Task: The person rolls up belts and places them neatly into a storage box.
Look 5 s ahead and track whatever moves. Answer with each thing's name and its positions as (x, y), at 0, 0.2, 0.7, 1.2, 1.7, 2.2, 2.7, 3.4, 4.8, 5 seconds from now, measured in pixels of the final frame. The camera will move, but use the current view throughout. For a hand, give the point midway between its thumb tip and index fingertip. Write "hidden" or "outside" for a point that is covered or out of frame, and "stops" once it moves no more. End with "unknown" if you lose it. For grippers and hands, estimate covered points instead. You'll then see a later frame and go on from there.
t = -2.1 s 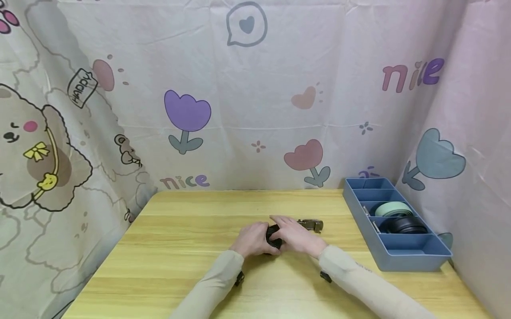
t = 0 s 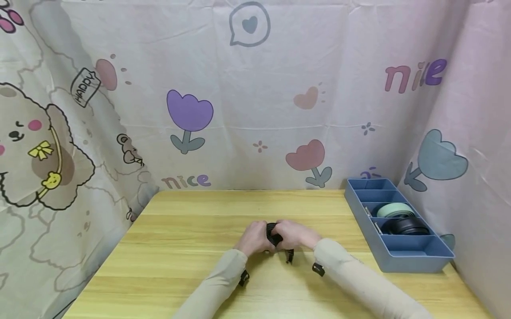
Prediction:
dark olive belt with buckle: (274, 235) (277, 238) (275, 238) (274, 238) (279, 216) (280, 216) (283, 214) (311, 218) (395, 221) (400, 226)
left hand: (268, 245) (266, 245) (269, 251) (269, 246) (267, 223) (274, 221) (277, 224) (306, 223) (370, 256) (376, 260)
right hand: (272, 248) (277, 245) (274, 246) (269, 253) (272, 227) (272, 227) (278, 220) (303, 219) (395, 218) (398, 221)

